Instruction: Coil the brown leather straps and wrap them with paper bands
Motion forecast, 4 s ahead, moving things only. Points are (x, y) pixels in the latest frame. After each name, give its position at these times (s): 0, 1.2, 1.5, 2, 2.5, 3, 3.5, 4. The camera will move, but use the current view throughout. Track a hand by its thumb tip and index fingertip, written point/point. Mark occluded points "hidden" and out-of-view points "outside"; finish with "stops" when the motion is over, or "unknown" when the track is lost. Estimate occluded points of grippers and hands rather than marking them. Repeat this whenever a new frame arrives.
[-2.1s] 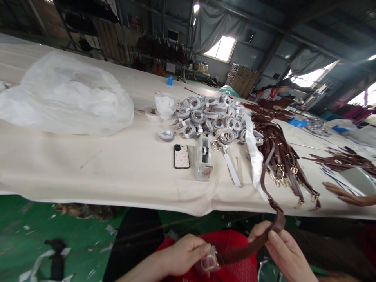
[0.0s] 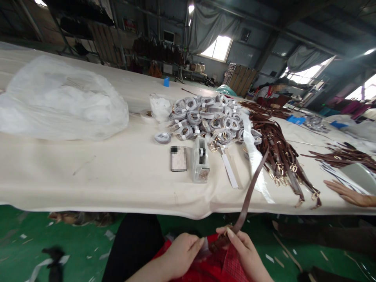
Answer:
brown leather strap: (243, 213) (243, 215) (236, 215) (238, 214) (238, 217) (235, 217) (241, 219) (244, 220)
translucent plastic sleeve: (203, 249) (202, 251) (204, 251) (204, 252) (205, 247) (207, 251) (205, 242) (205, 245)
left hand: (209, 236)/(198, 259) (207, 273)/(209, 247) (208, 273)/(209, 254) (211, 243)/(199, 258) (209, 235)/(196, 250) (211, 236)/(208, 263) (213, 250)/(204, 259) (212, 251)/(205, 255)
right hand: (227, 231)/(219, 231) (224, 237)/(217, 239) (216, 240)/(209, 244) (229, 225)/(222, 228) (231, 226)/(222, 230) (228, 226)/(220, 233) (234, 228)/(228, 237) (237, 229)/(233, 244)

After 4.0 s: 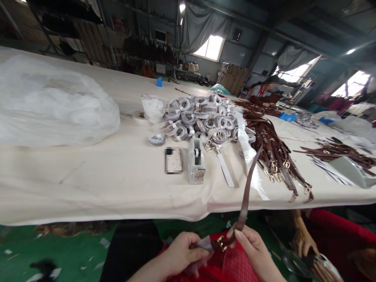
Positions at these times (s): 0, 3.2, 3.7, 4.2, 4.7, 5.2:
brown leather strap: (241, 220) hidden (239, 220) (242, 219) (271, 179) (291, 177)
translucent plastic sleeve: (203, 248) hidden hidden (222, 236) (259, 191) (273, 189)

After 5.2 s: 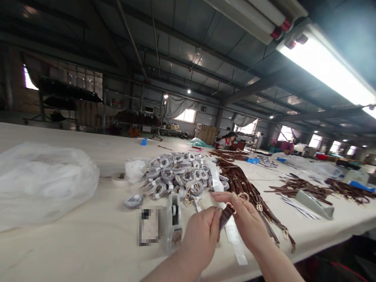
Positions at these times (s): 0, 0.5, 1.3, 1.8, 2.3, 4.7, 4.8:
brown leather strap: (224, 218) outside outside outside outside outside outside
translucent plastic sleeve: (219, 231) outside outside outside outside outside outside
left hand: (218, 209)/(219, 232) (211, 258)/outside outside (172, 263)/(175, 265) (175, 280)/(179, 279) outside outside
right hand: (228, 199)/(214, 201) (209, 265)/(196, 253) outside unknown

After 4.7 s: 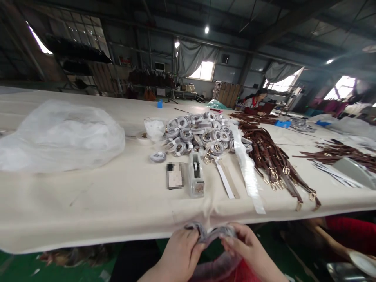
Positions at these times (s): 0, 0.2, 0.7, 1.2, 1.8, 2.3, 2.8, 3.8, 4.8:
brown leather strap: (211, 237) (205, 250) (203, 251) (189, 226) (208, 243) (201, 236) (212, 281) (196, 234) outside
translucent plastic sleeve: (211, 237) (205, 250) (203, 251) (192, 236) (208, 243) (201, 236) (212, 281) (196, 234) outside
left hand: (200, 242)/(200, 241) (203, 230)/(204, 271) (198, 226)/(206, 266) (186, 225)/(189, 213) (210, 247)/(204, 267) (193, 211)/(206, 229) (210, 255)/(208, 236) (194, 217)/(191, 214) (207, 266)/(212, 277)
right hand: (223, 242)/(219, 240) (223, 242)/(217, 215) (208, 241)/(201, 240) outside/(198, 277) (221, 241)/(219, 235) (202, 259)/(198, 238) (215, 276)/(219, 275) (212, 253)/(209, 253) outside/(208, 278)

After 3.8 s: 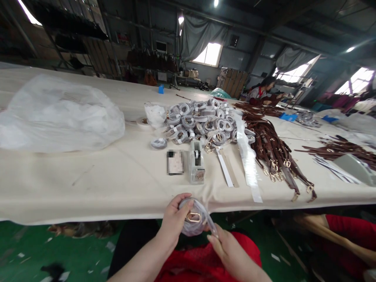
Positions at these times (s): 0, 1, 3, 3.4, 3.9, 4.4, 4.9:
brown leather strap: (194, 217) (203, 271) (211, 247) (203, 268) (204, 271) (204, 269) (202, 273)
translucent plastic sleeve: (194, 217) (203, 271) (211, 247) (205, 266) (205, 269) (204, 269) (202, 273)
white and gray paper band: hidden (231, 170) (222, 191) (221, 229) (215, 242) (209, 245) (211, 255)
left hand: (194, 201)/(190, 199) (205, 245)/(208, 254) (204, 235)/(207, 241) (206, 235)/(209, 248) (206, 241)/(211, 249) (207, 246)/(212, 247) (197, 243)/(205, 243)
right hand: (210, 234)/(206, 235) (214, 273)/(204, 255) (226, 199)/(227, 195) (227, 246)/(221, 234) (228, 250)/(228, 263) (219, 254)/(207, 244) outside/(216, 263)

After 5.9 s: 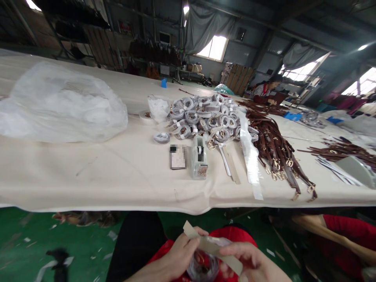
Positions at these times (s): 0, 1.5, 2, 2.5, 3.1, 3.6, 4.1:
brown leather strap: (203, 263) hidden (204, 258) (202, 259) (219, 260) (212, 267) (212, 264)
translucent plastic sleeve: (203, 263) hidden (204, 256) (205, 253) (220, 259) (212, 267) (212, 264)
white and gray paper band: (211, 248) (218, 169) stops
white and gray paper band: (225, 162) (246, 188) (231, 255) (205, 254) (214, 241) stops
right hand: outside/(225, 254) (246, 191)/(243, 193) (233, 256)/(228, 256) (212, 259)/(203, 252) (217, 223)/(213, 237) (217, 237)/(214, 249) (213, 239)/(213, 252)

